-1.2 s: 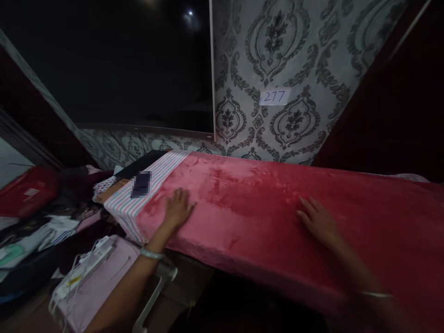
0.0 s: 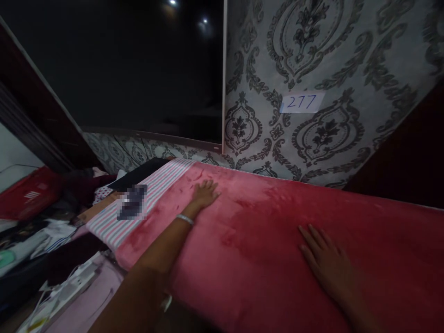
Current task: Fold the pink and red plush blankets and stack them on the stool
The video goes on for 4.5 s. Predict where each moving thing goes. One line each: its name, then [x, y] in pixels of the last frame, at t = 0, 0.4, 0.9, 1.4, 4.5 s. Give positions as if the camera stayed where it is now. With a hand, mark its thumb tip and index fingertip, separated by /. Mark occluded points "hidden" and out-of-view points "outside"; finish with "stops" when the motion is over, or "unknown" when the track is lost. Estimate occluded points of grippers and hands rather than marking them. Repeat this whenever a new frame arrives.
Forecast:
left hand: [219, 193]/[217, 184] [199, 176]/[193, 170] [214, 175]/[212, 169] [245, 180]/[244, 173] [166, 226]/[165, 212]
right hand: [302, 245]/[298, 228] [303, 240]/[298, 225] [298, 222]/[297, 209] [267, 195]/[267, 185] outside

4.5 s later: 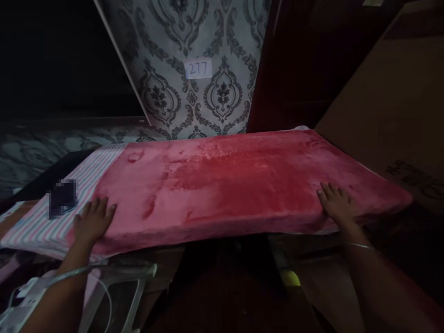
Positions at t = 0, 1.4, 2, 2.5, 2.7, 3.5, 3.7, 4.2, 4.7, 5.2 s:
left hand: [113, 205]/[108, 198] [116, 202]/[108, 197] [116, 202]/[108, 197] [109, 204]/[101, 198] [102, 199]/[97, 194] [103, 191]/[101, 191] [96, 190]/[96, 188] [84, 186]/[88, 179] [85, 187]/[92, 183] [73, 194]/[78, 194]
right hand: [322, 190]/[323, 184] [255, 204]/[248, 197] [250, 201]/[249, 203] [268, 202]/[264, 203] [266, 194]/[263, 194] [235, 182]/[232, 180] [234, 183]/[230, 180] [234, 178]/[232, 182] [236, 170]/[234, 173] [248, 173]/[242, 175]

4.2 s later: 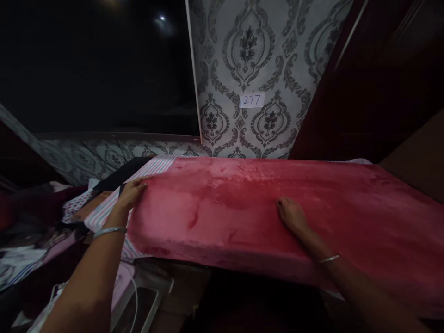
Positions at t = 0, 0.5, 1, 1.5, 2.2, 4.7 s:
red plush blanket: [271, 213] [271, 213] [273, 221] [275, 225] [292, 224] [252, 192]
left hand: [151, 185]/[152, 179] [150, 186]/[153, 183] [144, 190]/[145, 191] [147, 207]/[152, 198] [141, 193]/[141, 193] [179, 162]/[175, 159]
right hand: [279, 203]/[276, 207] [284, 195]/[280, 198] [301, 202]/[292, 202] [296, 205]/[291, 204] [292, 212]/[283, 212] [273, 163]/[274, 166]

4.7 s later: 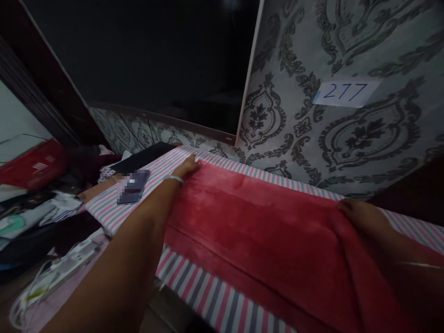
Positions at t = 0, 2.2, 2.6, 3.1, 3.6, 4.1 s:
red plush blanket: [298, 250] [341, 278] [338, 296] [343, 310] [346, 317] [359, 323]
left hand: [202, 159]/[198, 154] [165, 204]/[161, 202] [150, 209]/[145, 207] [146, 209]/[147, 207] [145, 209]/[143, 212] [166, 201]/[166, 185]
right hand: [341, 200]/[340, 204] [346, 308]/[322, 286] outside/[298, 320] outside/[300, 332] outside [287, 328]/[276, 286]

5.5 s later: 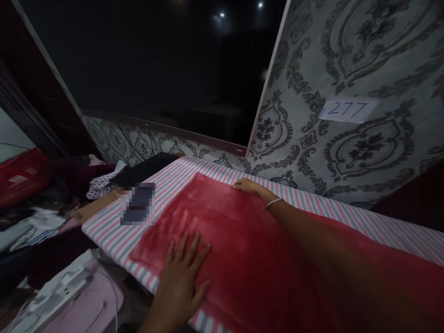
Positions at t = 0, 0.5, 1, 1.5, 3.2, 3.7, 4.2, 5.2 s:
red plush blanket: [277, 264] [261, 253] [246, 245] [244, 244] [314, 257] [317, 256] [380, 292] [301, 262]
left hand: [205, 276]/[211, 245] [206, 276]/[199, 238] [205, 283]/[201, 240] [185, 253]/[182, 227] unknown
right hand: [234, 186]/[234, 191] [217, 179]/[220, 187] [203, 177]/[205, 182] [197, 178]/[200, 180] unknown

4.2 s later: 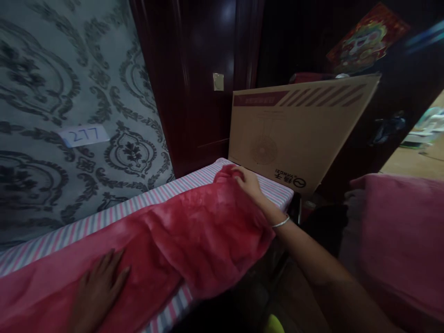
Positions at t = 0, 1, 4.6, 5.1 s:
red plush blanket: [160, 248] [109, 290] hidden [162, 239]
left hand: [123, 268]/[124, 256] [175, 208]/[172, 204] [167, 302]/[181, 289] [166, 306]/[185, 289]
right hand: [236, 178]/[229, 170] [242, 241]/[239, 230] unknown

